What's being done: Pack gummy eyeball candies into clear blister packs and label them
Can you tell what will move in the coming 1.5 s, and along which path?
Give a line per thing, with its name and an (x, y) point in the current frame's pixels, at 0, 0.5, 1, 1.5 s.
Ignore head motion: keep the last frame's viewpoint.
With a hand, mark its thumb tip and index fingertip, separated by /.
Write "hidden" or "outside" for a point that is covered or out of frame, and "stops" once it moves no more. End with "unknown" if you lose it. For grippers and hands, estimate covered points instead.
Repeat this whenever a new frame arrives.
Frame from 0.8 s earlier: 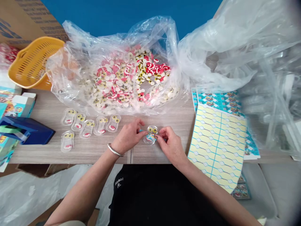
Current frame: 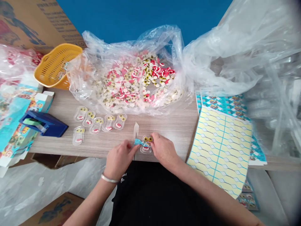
clear gummy blister pack with blue label: (146, 144) (126, 163) (146, 152) (167, 154)
left hand: (138, 147)/(130, 151) (127, 161)/(127, 161) (145, 152)/(145, 150) (171, 153)/(166, 150)
right hand: (153, 141)/(151, 139) (131, 158)/(131, 154) (153, 155)/(154, 155) (160, 154)/(162, 148)

